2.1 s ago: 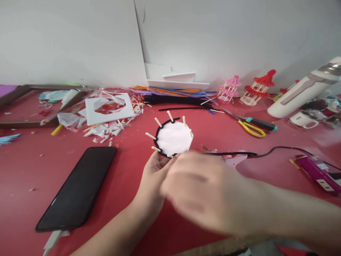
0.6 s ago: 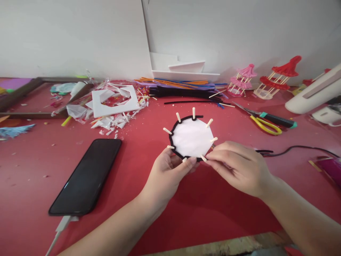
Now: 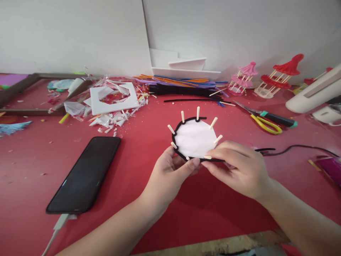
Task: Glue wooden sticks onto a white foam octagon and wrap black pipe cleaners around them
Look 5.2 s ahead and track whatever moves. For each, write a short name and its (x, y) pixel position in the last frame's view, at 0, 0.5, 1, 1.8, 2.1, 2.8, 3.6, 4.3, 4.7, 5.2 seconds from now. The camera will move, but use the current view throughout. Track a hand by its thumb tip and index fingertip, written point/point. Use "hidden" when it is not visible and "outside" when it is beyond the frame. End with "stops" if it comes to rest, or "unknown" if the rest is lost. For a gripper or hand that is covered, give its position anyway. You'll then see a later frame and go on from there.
white foam octagon with wooden sticks: (195, 139) (195, 138) (186, 132) (197, 136) (193, 138) (194, 137) (192, 140) (197, 133) (195, 134) (183, 137)
black pipe cleaner: (206, 160) (202, 159) (204, 152) (201, 162) (203, 162) (210, 157) (208, 161) (202, 159) (202, 159) (199, 156)
left hand: (202, 159)/(194, 146) (205, 160)/(194, 147) (195, 152)/(185, 141) (208, 162)/(195, 142) (210, 164)/(197, 148) (201, 158)/(195, 145) (205, 159)/(198, 147) (202, 158)/(178, 141) (204, 158)/(185, 145) (194, 153)/(183, 146)
right hand: (208, 162)/(208, 159) (209, 160)/(208, 160) (221, 154)/(215, 158) (209, 162)/(207, 162) (209, 161)/(208, 161) (214, 152)/(212, 157) (211, 155)/(211, 161) (205, 160)/(203, 165) (206, 160)/(209, 169) (217, 158)/(204, 161)

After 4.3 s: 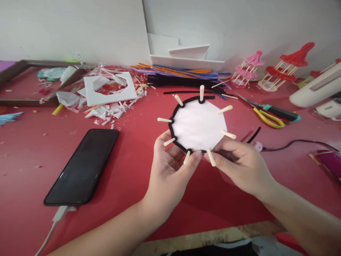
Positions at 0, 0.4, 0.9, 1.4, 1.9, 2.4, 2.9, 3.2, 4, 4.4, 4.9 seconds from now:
white foam octagon with wooden sticks: (199, 126) (196, 126) (184, 129) (193, 131) (193, 131) (183, 124) (189, 126) (190, 129) (190, 130) (194, 134) (196, 135)
black pipe cleaner: (204, 152) (203, 152) (200, 149) (202, 151) (203, 153) (205, 144) (206, 147) (204, 152) (203, 147) (202, 151) (205, 153)
left hand: (203, 151)/(178, 134) (205, 151)/(186, 138) (195, 146)/(183, 139) (203, 152)/(190, 137) (203, 152)/(188, 140) (193, 144)/(181, 136) (192, 152)/(180, 144) (195, 151)/(185, 143) (202, 150)/(190, 139) (205, 151)/(195, 143) (206, 152)/(201, 149)
right hand: (206, 153)/(204, 159) (207, 153)/(209, 162) (218, 151)/(205, 154) (215, 151)/(204, 154) (211, 153)/(208, 155) (216, 145)/(216, 146) (218, 154)/(218, 158) (215, 161)/(210, 161) (216, 158)/(205, 154) (215, 157)/(205, 156) (218, 157)/(211, 156)

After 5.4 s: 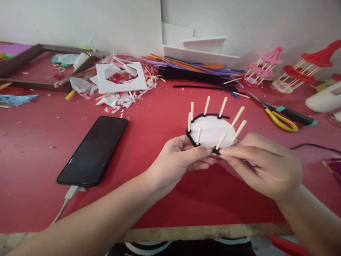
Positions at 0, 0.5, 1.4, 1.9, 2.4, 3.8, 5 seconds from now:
white foam octagon with wooden sticks: (212, 132) (208, 128) (208, 126) (192, 115) (191, 111) (192, 113) (192, 116)
black pipe cleaner: (215, 151) (214, 150) (219, 146) (206, 156) (214, 145) (211, 149) (213, 151)
pink hot glue gun: (270, 144) (270, 144) (270, 144) (270, 144) (270, 144) (250, 151) (247, 154)
left hand: (215, 148)/(213, 145) (212, 146)/(203, 134) (211, 146)/(207, 141) (194, 133)/(192, 132) stops
right hand: (229, 152)/(221, 154) (228, 145)/(227, 140) (227, 144)/(228, 139) (220, 175)/(227, 177) (258, 156)/(242, 145) (237, 148)/(235, 145) (237, 148)/(242, 153)

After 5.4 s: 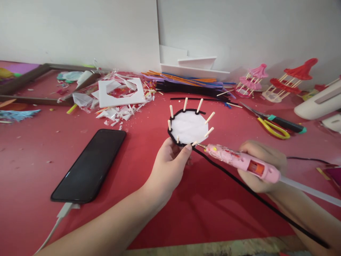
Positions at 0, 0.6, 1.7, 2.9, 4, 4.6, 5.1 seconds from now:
white foam octagon with wooden sticks: (189, 127) (189, 127) (189, 127) (187, 126) (193, 128) (202, 135) (205, 138)
black pipe cleaner: (210, 161) (210, 161) (211, 161) (210, 159) (214, 159) (219, 155) (219, 156)
pink hot glue gun: (244, 163) (245, 163) (249, 160) (245, 141) (233, 143) stops
left hand: (192, 144)/(189, 142) (191, 144)/(190, 142) (192, 144)/(190, 142) (190, 143)/(188, 142) (197, 146)/(192, 140) (207, 154)/(200, 149) (209, 158)/(203, 153)
right hand: (239, 157)/(243, 163) (241, 157)/(243, 164) (246, 157)/(248, 163) (246, 146)/(244, 141) (224, 162)/(220, 158) (230, 154)/(230, 155) (228, 154)/(226, 153)

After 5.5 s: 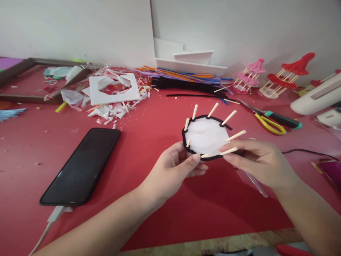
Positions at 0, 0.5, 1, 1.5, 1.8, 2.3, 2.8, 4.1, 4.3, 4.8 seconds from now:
white foam octagon with wooden sticks: (206, 137) (211, 131) (213, 131) (212, 133) (213, 135) (213, 134) (212, 136) (209, 134) (208, 132) (204, 133)
black pipe cleaner: (217, 157) (219, 154) (220, 157) (220, 158) (225, 159) (227, 157) (221, 160) (215, 160) (212, 158) (207, 157)
left hand: (206, 154)/(202, 150) (209, 156)/(205, 152) (207, 155)/(203, 158) (206, 157)/(203, 153) (212, 161)/(210, 152) (214, 162)/(212, 148) (224, 176)/(210, 153) (218, 163)/(207, 154) (216, 161)/(206, 153) (213, 159)/(202, 156)
right hand: (223, 156)/(219, 151) (224, 154)/(222, 152) (225, 157)/(224, 155) (226, 160)/(227, 155) (222, 159)/(230, 154) (224, 159)/(231, 154) (221, 160)/(229, 159) (221, 162)/(222, 161) (220, 163)/(218, 159) (219, 162)/(218, 157)

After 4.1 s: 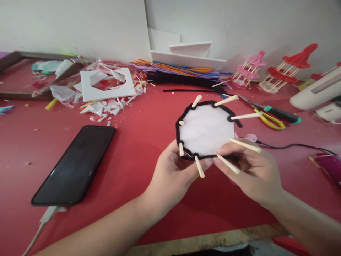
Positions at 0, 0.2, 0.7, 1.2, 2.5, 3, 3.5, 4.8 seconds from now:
white foam octagon with wooden sticks: (206, 130) (205, 129) (201, 130) (182, 118) (203, 128) (207, 127) (213, 133) (206, 134)
black pipe cleaner: (212, 156) (209, 155) (204, 154) (215, 142) (221, 165) (219, 163) (217, 160) (213, 159)
left hand: (216, 160)/(204, 151) (213, 158)/(203, 150) (210, 156)/(199, 153) (192, 141)/(185, 140) (211, 159)/(201, 158) (211, 160)/(205, 158) (212, 163)/(203, 161) (214, 159)/(207, 161)
right hand: (218, 159)/(219, 157) (218, 160)/(215, 155) (217, 159)/(215, 154) (226, 153)/(226, 157) (226, 170)/(219, 177) (218, 166)/(216, 167) (215, 163)/(219, 168) (220, 162)/(210, 159)

